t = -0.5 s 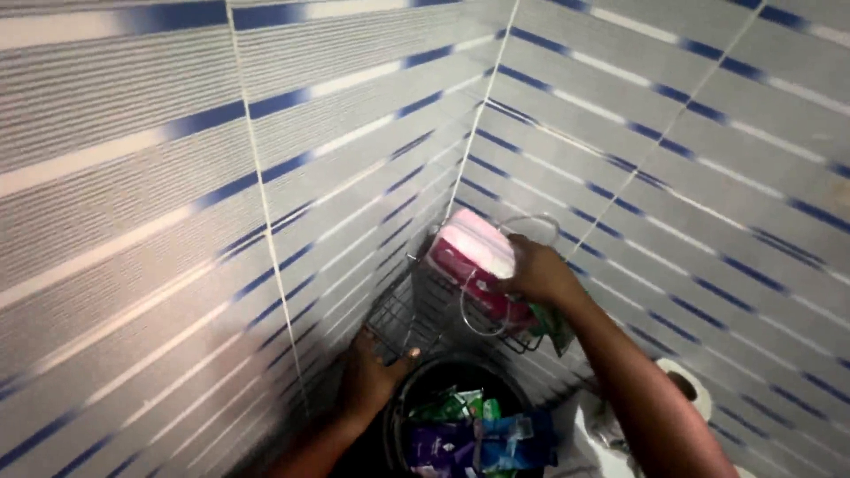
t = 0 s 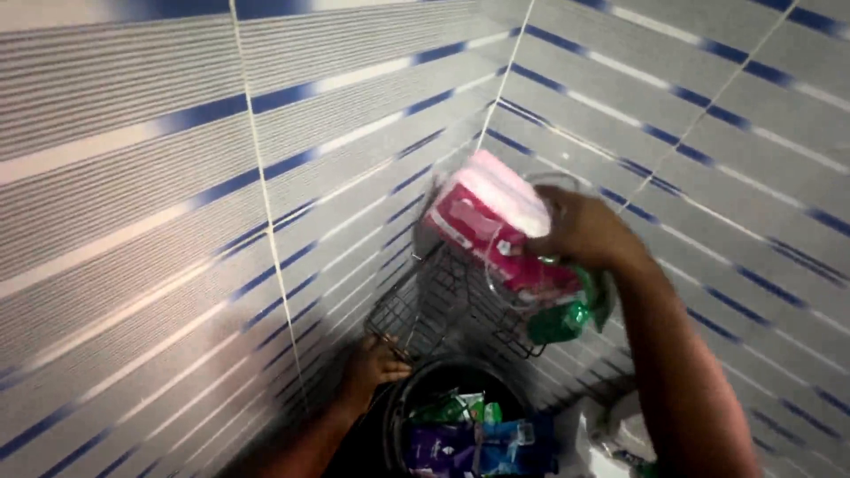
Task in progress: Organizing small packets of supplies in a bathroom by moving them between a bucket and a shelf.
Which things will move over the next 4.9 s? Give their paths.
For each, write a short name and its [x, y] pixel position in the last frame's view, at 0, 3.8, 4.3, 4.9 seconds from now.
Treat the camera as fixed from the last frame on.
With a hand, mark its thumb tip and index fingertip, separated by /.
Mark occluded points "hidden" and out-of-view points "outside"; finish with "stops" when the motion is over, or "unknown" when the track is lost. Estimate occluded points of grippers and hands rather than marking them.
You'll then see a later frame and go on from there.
pink soft pack: [498, 228] [433, 277] stops
dark green sachet: [598, 295] [475, 214] [482, 216] [482, 216]
right hand: [525, 251]/[533, 191] [484, 219]/[487, 206] [521, 259]/[529, 244] [488, 404]/[494, 412]

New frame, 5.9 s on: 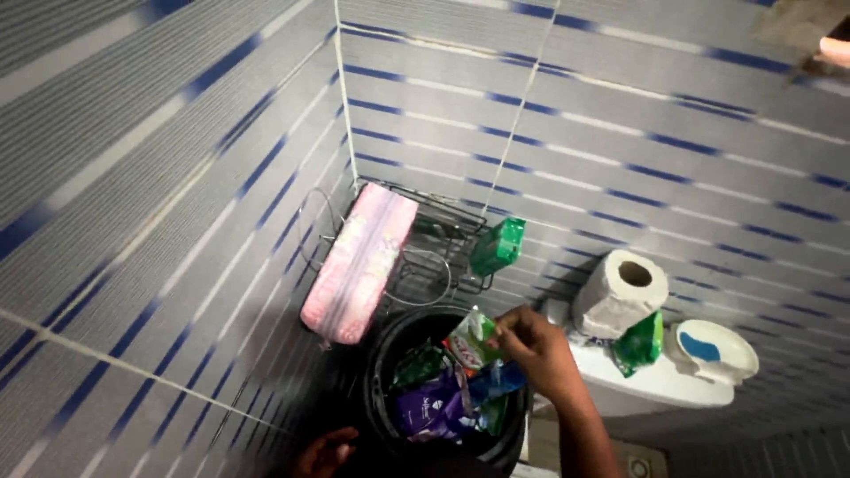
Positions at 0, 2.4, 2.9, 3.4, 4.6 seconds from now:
green and white sachet: [471, 341] hidden hidden [356, 415] [385, 315]
right hand: [497, 332]/[497, 337] [539, 475]/[507, 448] unknown

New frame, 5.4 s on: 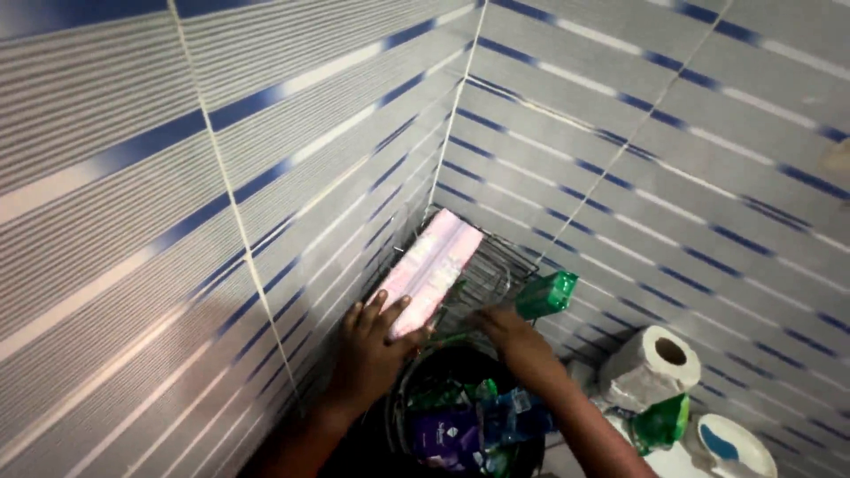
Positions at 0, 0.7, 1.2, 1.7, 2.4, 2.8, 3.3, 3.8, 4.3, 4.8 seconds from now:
green and white sachet: [449, 308] [459, 312] [506, 320] [477, 298] [481, 279] [441, 307] [454, 292] [434, 321] [440, 319] [444, 299]
left hand: [410, 343]/[428, 330] [407, 337]/[416, 321] [427, 327]/[450, 283] [449, 289]/[445, 283] [444, 261]/[439, 259] [444, 260]/[437, 257] [446, 315]/[445, 306] [427, 349]/[422, 356] [429, 346]/[421, 344] [427, 350]/[420, 342]
right hand: [495, 338]/[468, 316] [509, 316]/[497, 317] [524, 326]/[500, 313] [511, 284]/[499, 276] [505, 265]/[499, 254] [478, 265]/[470, 260] [458, 295]/[456, 289] [434, 315]/[425, 313] [451, 323]/[435, 313] [489, 391]/[485, 384]

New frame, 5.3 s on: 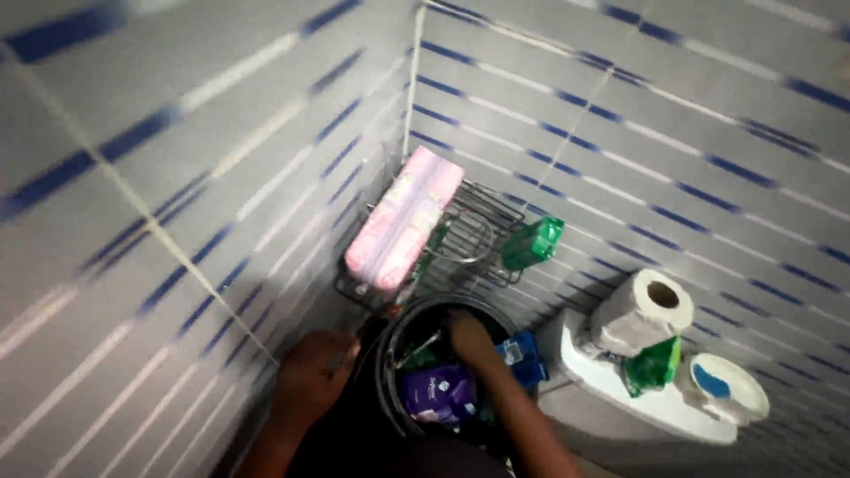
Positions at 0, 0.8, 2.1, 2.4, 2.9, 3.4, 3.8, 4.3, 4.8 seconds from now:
green and white sachet: hidden [429, 332] [429, 260] [424, 262] [426, 257] [427, 257] [428, 257] [432, 252] [425, 261]
left hand: [355, 350]/[355, 344] [409, 357]/[410, 338] [418, 295]/[405, 277] [416, 304]/[409, 297] [408, 309]/[412, 295] [405, 308]/[399, 300] [403, 305]/[410, 294] [424, 284]/[421, 279] [410, 301]/[405, 303]
right hand: [443, 335]/[445, 324] [457, 357]/[472, 305] [444, 256]/[428, 241] [442, 256]/[430, 247] [461, 227]/[468, 209] [452, 227]/[455, 219] [454, 228]/[448, 220] stops

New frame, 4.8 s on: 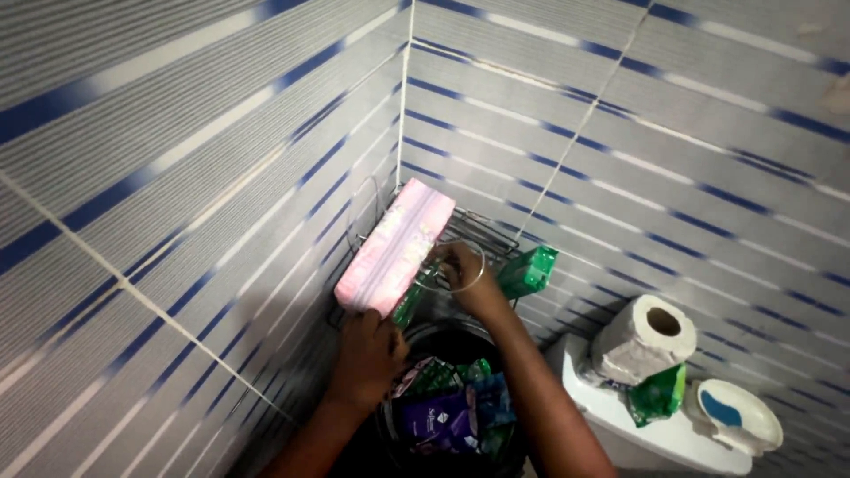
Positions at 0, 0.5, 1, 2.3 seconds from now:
left hand: [398, 338]/[393, 340] [396, 358]/[397, 347] [402, 365]/[403, 361] [407, 253]/[403, 252]
right hand: [443, 262]/[438, 254] [481, 355]/[477, 357] [449, 368]/[449, 366] [541, 234]/[541, 225]

